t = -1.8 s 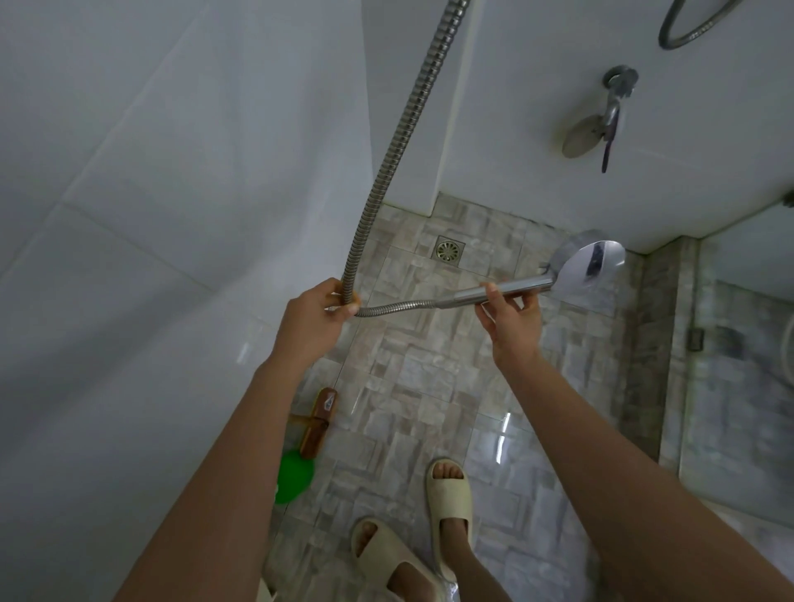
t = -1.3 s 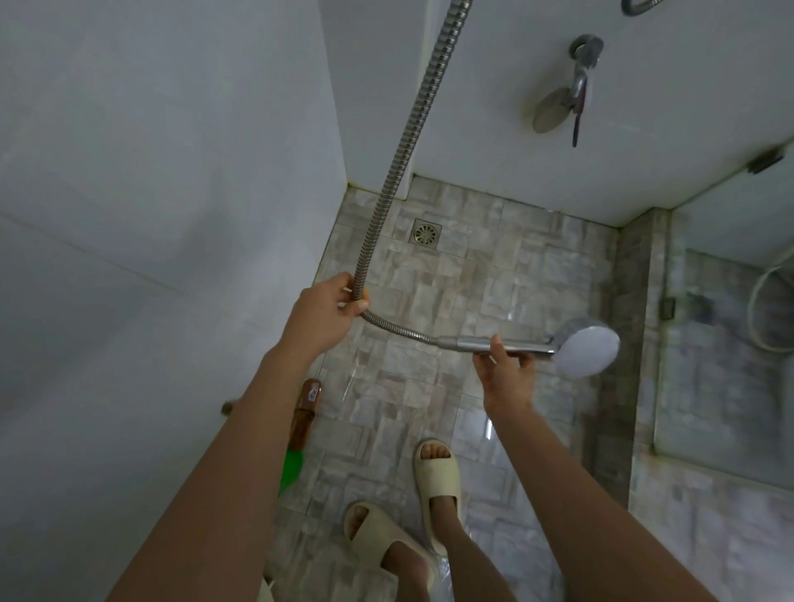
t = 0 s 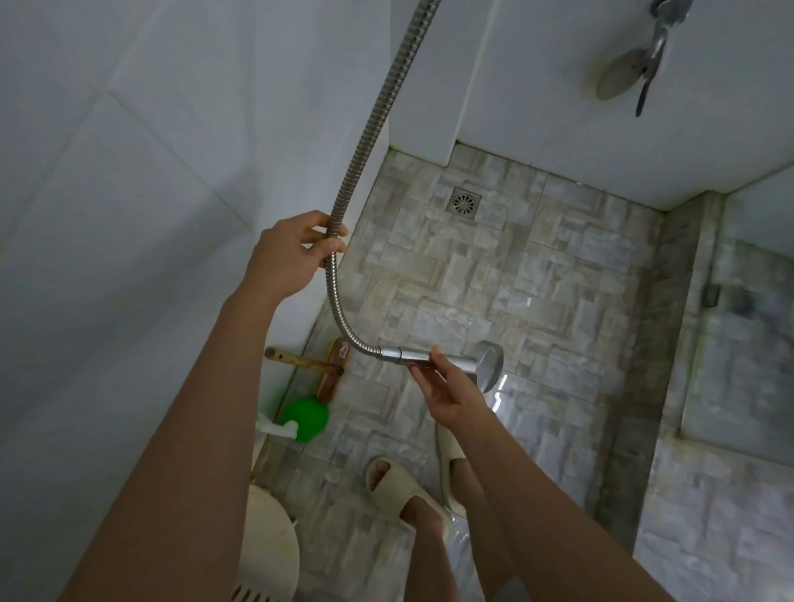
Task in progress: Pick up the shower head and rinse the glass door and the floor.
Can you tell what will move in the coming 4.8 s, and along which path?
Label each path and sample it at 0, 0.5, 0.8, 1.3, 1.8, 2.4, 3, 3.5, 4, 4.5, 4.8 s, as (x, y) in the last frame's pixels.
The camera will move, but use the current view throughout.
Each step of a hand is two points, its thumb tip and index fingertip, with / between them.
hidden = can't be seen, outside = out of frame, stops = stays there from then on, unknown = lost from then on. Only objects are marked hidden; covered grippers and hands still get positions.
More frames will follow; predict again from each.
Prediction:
chrome shower head: (469, 365) (576, 415) (702, 460) (785, 392) (758, 275) (579, 160) (641, 168) outside hidden hidden hidden
flexible metal shower hose: (350, 184) (411, 217) (468, 232) (446, 192) (421, 181) (371, 175) (431, 197) (580, 76) (591, 80) (634, 46) (597, 125)
left hand: (342, 244)/(346, 232) (425, 281)/(420, 276) (521, 305)/(520, 300) (566, 241)/(574, 243) (522, 206)/(529, 200) (415, 154)/(415, 154) (477, 168)/(478, 168) outside outside outside outside
right hand: (425, 351)/(424, 356) (518, 383)/(517, 385) (633, 408)/(633, 418) (704, 351)/(711, 357) (675, 265)/(683, 267) (522, 185)/(528, 183) (583, 193)/(589, 199) outside unknown

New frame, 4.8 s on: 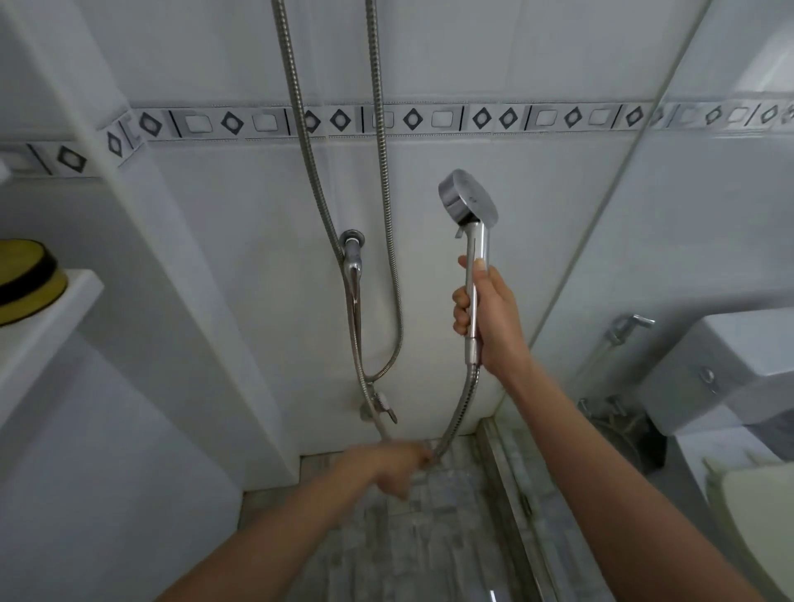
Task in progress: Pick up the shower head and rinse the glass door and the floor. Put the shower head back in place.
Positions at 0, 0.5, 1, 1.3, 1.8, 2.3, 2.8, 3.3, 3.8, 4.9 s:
chrome shower head: (475, 230) (511, 86) hidden hidden hidden hidden hidden hidden hidden hidden
flexible metal shower hose: (381, 428) (255, 334) (353, 267) (433, 210) (441, 157) (430, 150) (433, 168) (429, 215) (429, 215) hidden
left hand: (406, 487)/(432, 459) (332, 408)/(296, 406) (495, 99)/(466, 127) (519, 66)/(510, 72) outside/(515, 4) (512, 3)/(499, 12) (518, 8)/(500, 22) (468, 39)/(465, 55) outside outside
right hand: (474, 262)/(457, 263) (511, 166)/(533, 170) outside unknown

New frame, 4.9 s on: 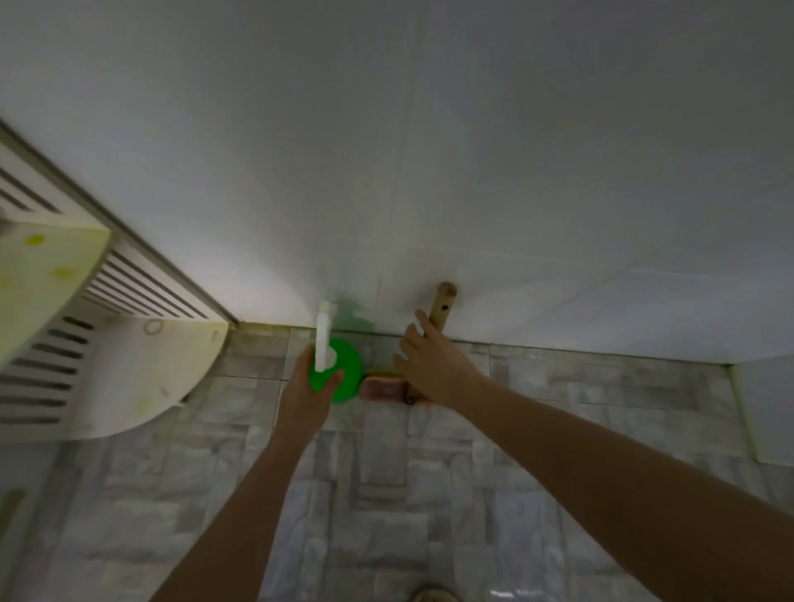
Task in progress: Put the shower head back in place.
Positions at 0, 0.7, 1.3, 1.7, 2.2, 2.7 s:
green spray bottle: (335, 369) (299, 429) hidden hidden hidden hidden
wooden-handled scrub brush: (412, 379) (438, 404) hidden hidden hidden hidden
left hand: (339, 374)/(318, 350) (300, 427)/(288, 391) unknown
right hand: (423, 368)/(411, 349) (473, 407)/(477, 384) unknown

